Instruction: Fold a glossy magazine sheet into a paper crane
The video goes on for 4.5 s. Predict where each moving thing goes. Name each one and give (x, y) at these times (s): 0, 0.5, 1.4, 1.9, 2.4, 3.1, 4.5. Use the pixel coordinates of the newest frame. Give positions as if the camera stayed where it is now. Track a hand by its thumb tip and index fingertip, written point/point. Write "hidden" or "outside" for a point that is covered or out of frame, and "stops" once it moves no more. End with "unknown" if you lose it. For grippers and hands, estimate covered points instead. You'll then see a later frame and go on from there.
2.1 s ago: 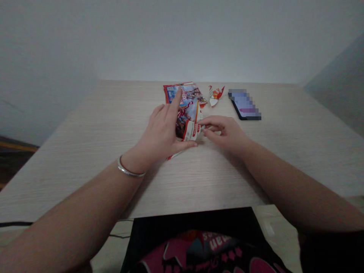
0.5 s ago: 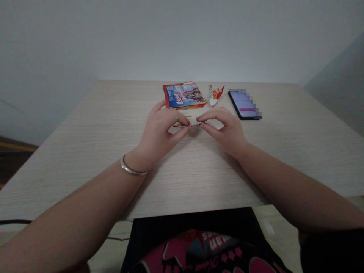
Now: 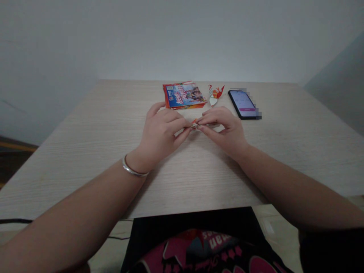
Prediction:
glossy magazine sheet: (194, 125) (195, 125) (195, 125) (193, 125) (194, 124) (194, 123) (194, 108)
left hand: (191, 126)/(190, 129) (192, 127)/(192, 128) (191, 127)/(191, 132) (189, 129)/(190, 131) (190, 128)/(187, 132) (188, 126)/(185, 132) (183, 119)/(183, 119)
right hand: (198, 127)/(198, 129) (194, 126)/(199, 129) (197, 128)/(197, 131) (196, 129)/(197, 131) (198, 128)/(199, 130) (202, 127)/(202, 129) (205, 114)/(212, 110)

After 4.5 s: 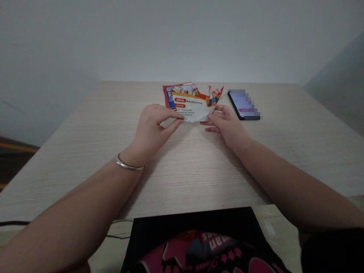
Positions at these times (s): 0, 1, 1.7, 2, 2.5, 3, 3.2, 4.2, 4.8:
glossy magazine sheet: (193, 108) (193, 122) (192, 123) (192, 121) (192, 126) (194, 127) (195, 126) (194, 128) (192, 125)
left hand: (182, 119)/(182, 119) (188, 137)/(192, 131) (188, 135)/(192, 133) (188, 134)/(187, 134) (185, 128)/(188, 109) (188, 137)/(194, 131) (190, 139)/(194, 132) (192, 143)/(189, 133) (179, 131)/(179, 115)
right hand: (204, 114)/(210, 110) (203, 131)/(202, 117) (200, 136)/(195, 130) (200, 129)/(199, 131) (204, 128)/(203, 130) (200, 127)/(205, 122) (200, 127)/(204, 116) (199, 128)/(202, 127) (201, 125)/(207, 125)

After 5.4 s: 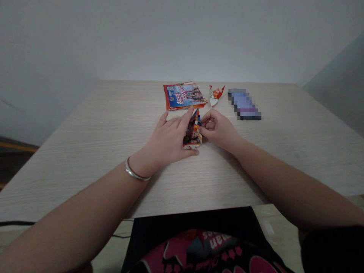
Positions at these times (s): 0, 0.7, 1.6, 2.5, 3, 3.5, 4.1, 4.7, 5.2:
glossy magazine sheet: (192, 131) (188, 131) (189, 127) (190, 124) (189, 125) (186, 123) (188, 125) (192, 121) (194, 123)
left hand: (200, 154)/(193, 109) (197, 147)/(184, 99) (189, 139)/(187, 101) (188, 134)/(189, 106) (194, 136)/(189, 124) (193, 136)/(190, 116) (197, 136)/(197, 118) (195, 130)/(184, 90) (191, 130)/(197, 115)
right hand: (198, 130)/(202, 123) (197, 140)/(190, 130) (197, 137)/(197, 130) (201, 131)/(197, 132) (198, 134)/(195, 136) (195, 132)/(194, 125) (196, 131)/(190, 122) (196, 130)/(192, 115) (195, 137)/(192, 114)

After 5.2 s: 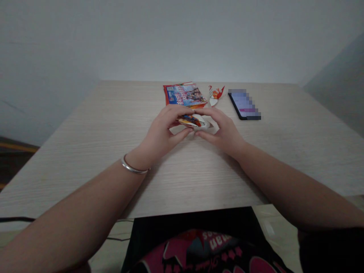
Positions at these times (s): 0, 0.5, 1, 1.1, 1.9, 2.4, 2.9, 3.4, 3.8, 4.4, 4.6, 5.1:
glossy magazine sheet: (193, 122) (195, 120) (197, 117) (196, 117) (197, 124) (195, 125) (194, 128) (196, 130) (196, 130) (194, 128) (195, 127) (191, 126)
left hand: (191, 129)/(196, 114) (193, 128)/(191, 124) (191, 127)/(191, 119) (189, 126)/(190, 122) (187, 128)/(191, 134) (181, 133)/(192, 133) (183, 133)/(189, 133) (181, 132)/(187, 138) (182, 131)/(187, 137) (188, 134)/(191, 124) (189, 132)/(195, 125) (189, 131)/(191, 115)
right hand: (194, 136)/(191, 113) (194, 128)/(191, 112) (194, 128)/(196, 101) (195, 129)/(200, 97) (203, 131)/(198, 121) (207, 137)/(201, 135) (204, 137)/(195, 138) (204, 143)/(195, 145) (206, 143)/(198, 143) (202, 133)/(194, 133) (205, 127)/(195, 125) (198, 130)/(199, 117)

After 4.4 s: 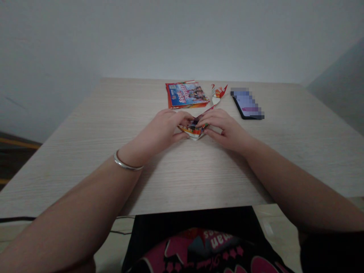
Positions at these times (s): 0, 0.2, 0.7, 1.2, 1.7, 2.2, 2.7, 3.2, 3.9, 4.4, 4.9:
left hand: (189, 133)/(192, 123) (190, 130)/(196, 123) (190, 130)/(193, 113) (193, 145)/(195, 142) (195, 148)/(198, 141) (194, 144)/(191, 143) (191, 137)/(191, 133) (192, 143)/(197, 109) (190, 146)/(197, 109) (191, 140)/(199, 104) (197, 140)/(188, 96)
right hand: (203, 132)/(195, 131) (206, 126)/(196, 124) (199, 129)/(200, 116) (201, 121)/(204, 121) (199, 121)/(206, 123) (201, 125)/(206, 124) (200, 128)/(206, 128) (198, 128)/(203, 130) (199, 121)/(206, 124) (198, 124)/(207, 119) (195, 132)/(194, 130)

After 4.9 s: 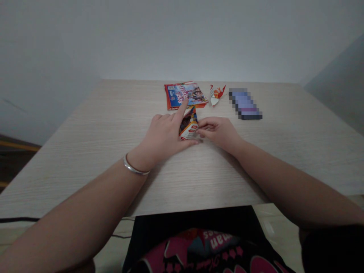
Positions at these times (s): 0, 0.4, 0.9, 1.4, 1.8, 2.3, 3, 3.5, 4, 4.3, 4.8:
left hand: (197, 141)/(187, 98) (190, 134)/(190, 112) (193, 128)/(190, 118) (190, 125)/(194, 120) (191, 125)/(192, 111) (189, 124)/(192, 116) (189, 124)/(192, 120) (189, 123)/(190, 123) (189, 126)/(192, 127) (188, 126)/(189, 127) (190, 129)/(190, 132)
right hand: (194, 133)/(194, 131) (195, 126)/(199, 125) (195, 126)/(195, 121) (198, 126)/(197, 123) (197, 124)/(198, 122) (197, 125)/(198, 123) (198, 125)/(200, 123) (199, 125)/(199, 124) (199, 125)/(199, 128) (199, 125)/(197, 127) (197, 128)/(196, 131)

